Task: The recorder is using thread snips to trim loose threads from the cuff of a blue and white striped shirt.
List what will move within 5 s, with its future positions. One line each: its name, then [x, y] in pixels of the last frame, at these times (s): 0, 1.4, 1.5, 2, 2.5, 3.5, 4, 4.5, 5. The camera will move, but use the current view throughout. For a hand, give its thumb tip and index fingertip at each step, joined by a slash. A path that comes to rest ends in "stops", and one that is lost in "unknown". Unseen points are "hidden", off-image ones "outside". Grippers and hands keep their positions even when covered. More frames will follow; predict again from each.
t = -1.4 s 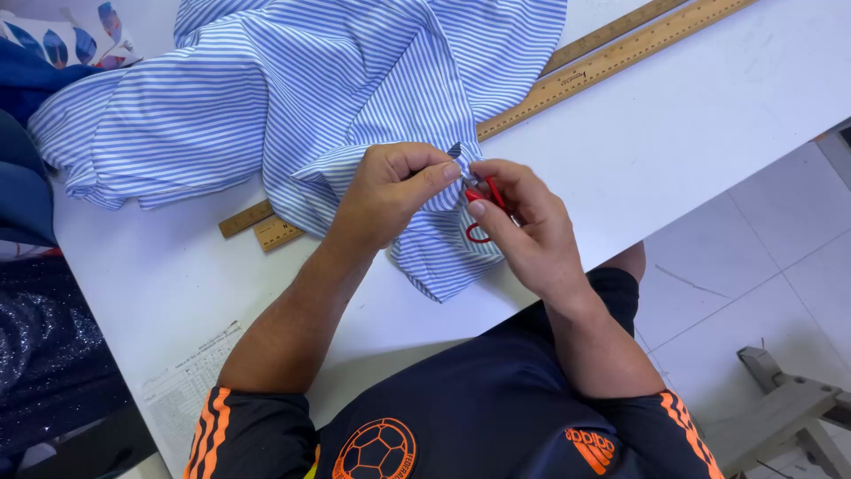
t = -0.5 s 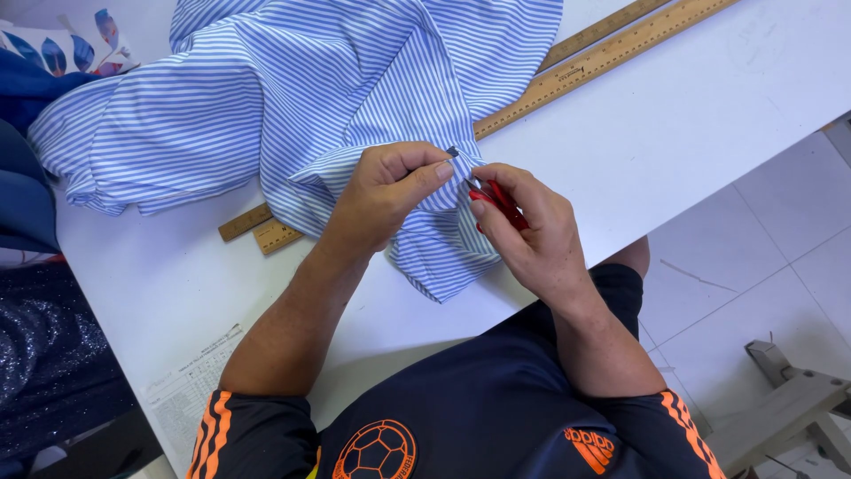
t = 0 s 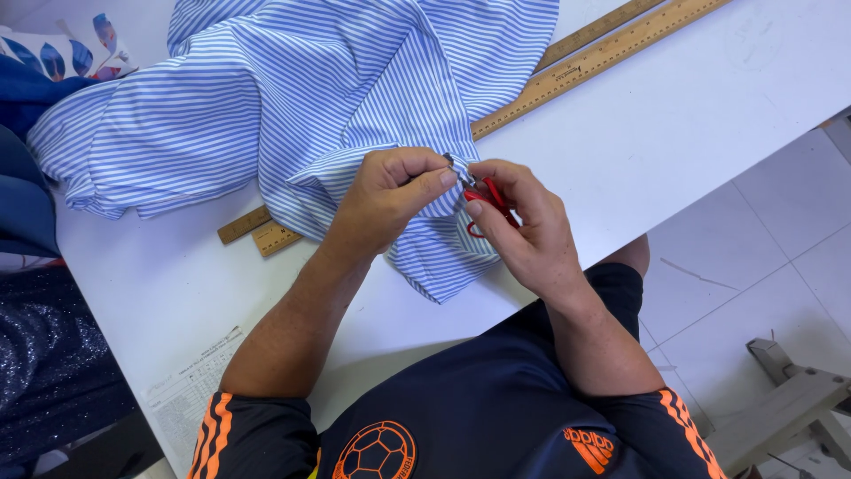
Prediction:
red thread snips: [489, 202] [496, 203] [497, 203] [496, 204] [490, 213] [498, 206] [499, 205] [498, 204] [495, 222]

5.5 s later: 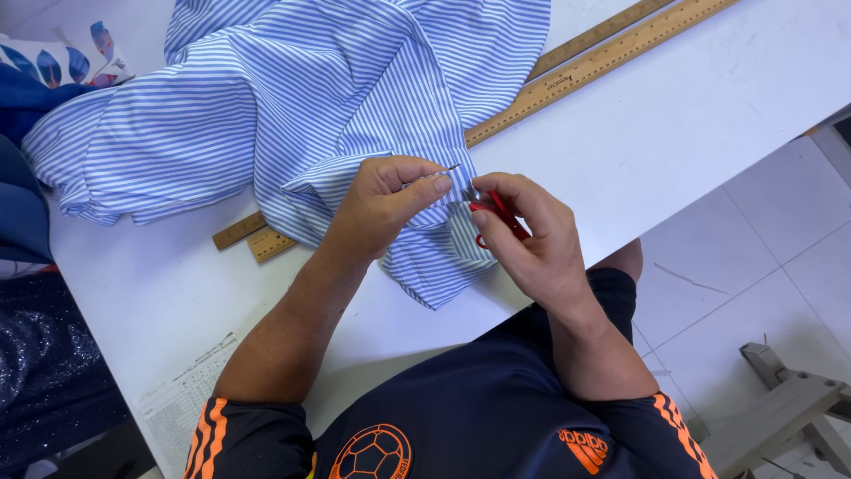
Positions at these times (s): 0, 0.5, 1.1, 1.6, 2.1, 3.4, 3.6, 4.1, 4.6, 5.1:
red thread snips: [496, 214] [494, 210] [493, 208] [489, 212] [519, 202] [493, 211] [493, 210] [494, 209] [488, 208] [479, 205]
left hand: [444, 181]/[457, 180] [440, 182]/[455, 177] [453, 184]/[468, 180] [456, 183]/[471, 181] [454, 182]/[465, 181] [456, 182]/[465, 179] [460, 181]/[467, 179] [462, 182]/[467, 177] [450, 182]/[458, 192] [458, 185]/[462, 195]
right hand: [476, 211]/[477, 180] [475, 206]/[472, 178] [476, 202]/[474, 176] [475, 204]/[475, 173] [503, 190]/[522, 148] [474, 208]/[474, 178] [474, 208]/[474, 178] [474, 205]/[474, 177] [467, 204]/[469, 172] [465, 204]/[469, 162]

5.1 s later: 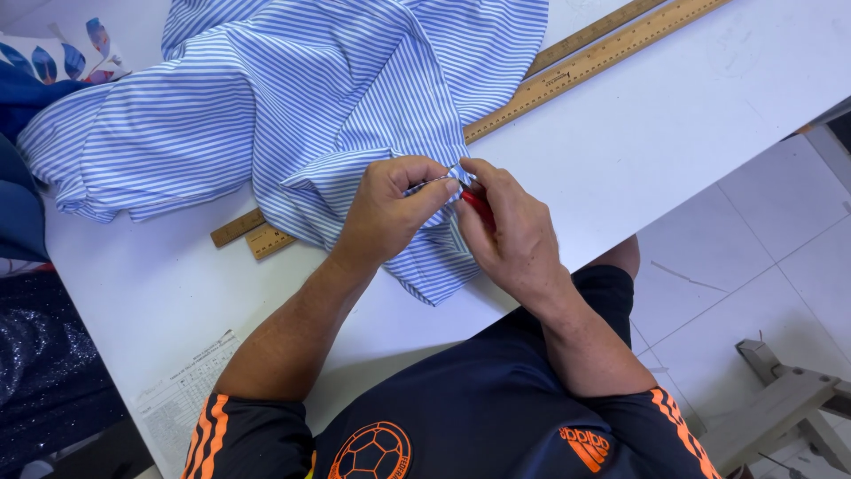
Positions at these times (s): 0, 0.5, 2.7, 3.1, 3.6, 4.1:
red thread snips: [476, 202] [477, 201] hidden [491, 168] [535, 176] [539, 177]
left hand: [455, 183]/[458, 193] [458, 180]/[467, 188] [420, 175]/[437, 153] [419, 182]/[446, 159] [444, 191]/[463, 185] [440, 194]/[459, 184]

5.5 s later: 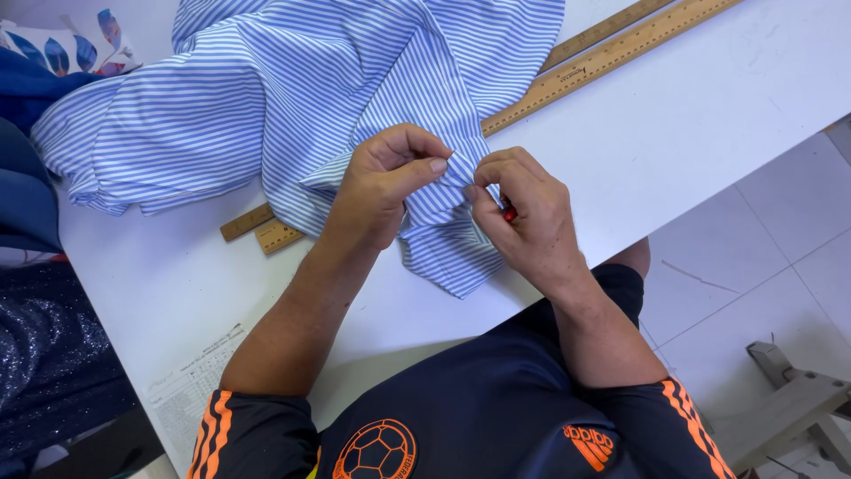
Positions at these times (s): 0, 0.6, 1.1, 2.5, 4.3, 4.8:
blue and white striped shirt: [338, 121] [337, 124] [341, 123] [260, 158] [179, 142] [250, 168]
red thread snips: [508, 212] [513, 206] [521, 202] [453, 220] hidden [534, 163]
left hand: [445, 160]/[450, 147] [449, 177]/[461, 177] [440, 152]/[458, 154] [163, 194]/[135, 172] [126, 108]/[136, 94] [269, 250]/[290, 208]
right hand: [473, 182]/[472, 189] [479, 176]/[482, 185] [481, 174]/[487, 183] [431, 222]/[415, 211] [420, 64]/[402, 52] [506, 159]/[508, 152]

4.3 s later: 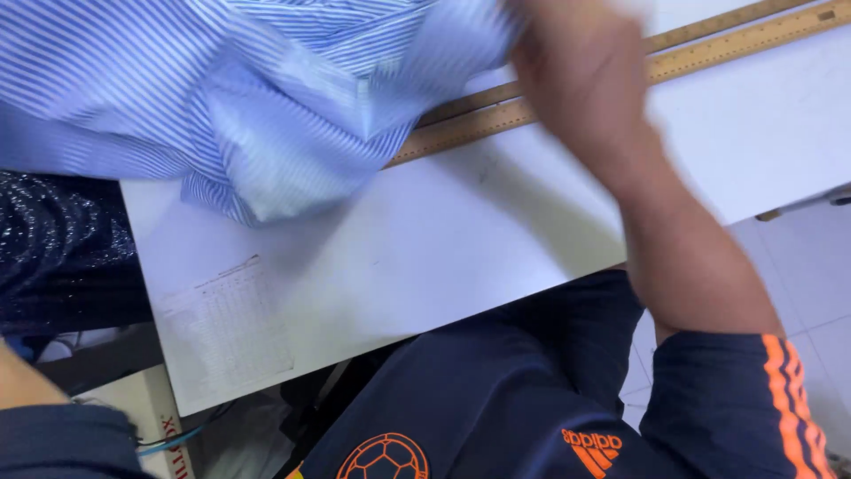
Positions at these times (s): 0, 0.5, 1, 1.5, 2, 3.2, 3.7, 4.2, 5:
blue and white striped shirt: [253, 87] [314, 123] [327, 143] [332, 156] [312, 161] [318, 172] stops
red thread snips: hidden [622, 176] [610, 168] [619, 195] [589, 200] [561, 253] [547, 253] [530, 266] [523, 261]
left hand: [194, 30]/[210, 16] [316, 215]/[345, 173] [556, 250]/[557, 189] [494, 186]/[507, 187] [458, 238]/[497, 184] [487, 240]/[499, 230] [487, 235]/[481, 240] [489, 231]/[493, 244] [487, 227]/[491, 243]
right hand: [541, 43]/[529, 26] [592, 167]/[594, 158] [579, 163]/[586, 166] [557, 182]/[561, 148] [535, 192]/[528, 188] [535, 239]/[556, 221] [527, 257]/[530, 225] [511, 270]/[512, 242] [507, 264]/[508, 241]

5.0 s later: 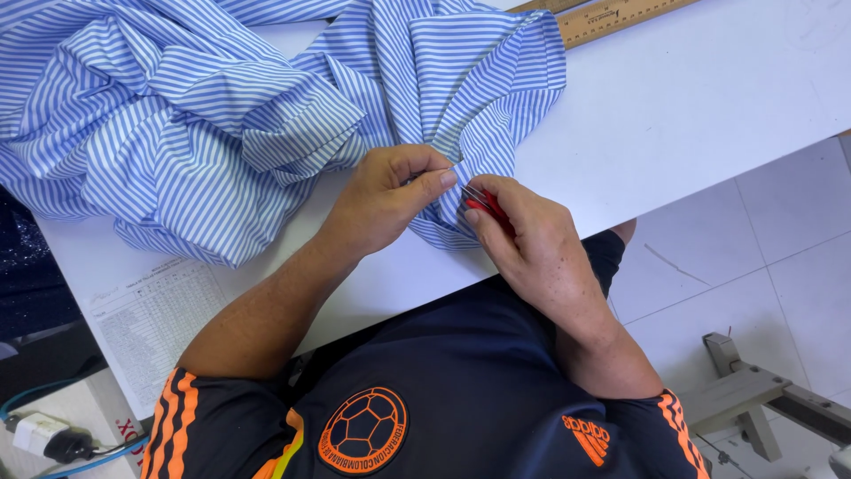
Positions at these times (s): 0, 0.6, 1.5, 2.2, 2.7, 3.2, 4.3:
right hand: [472, 210]/[473, 187] [474, 207]/[472, 184] [486, 189]/[461, 191] [492, 191]/[467, 193] [478, 201]/[466, 192] stops

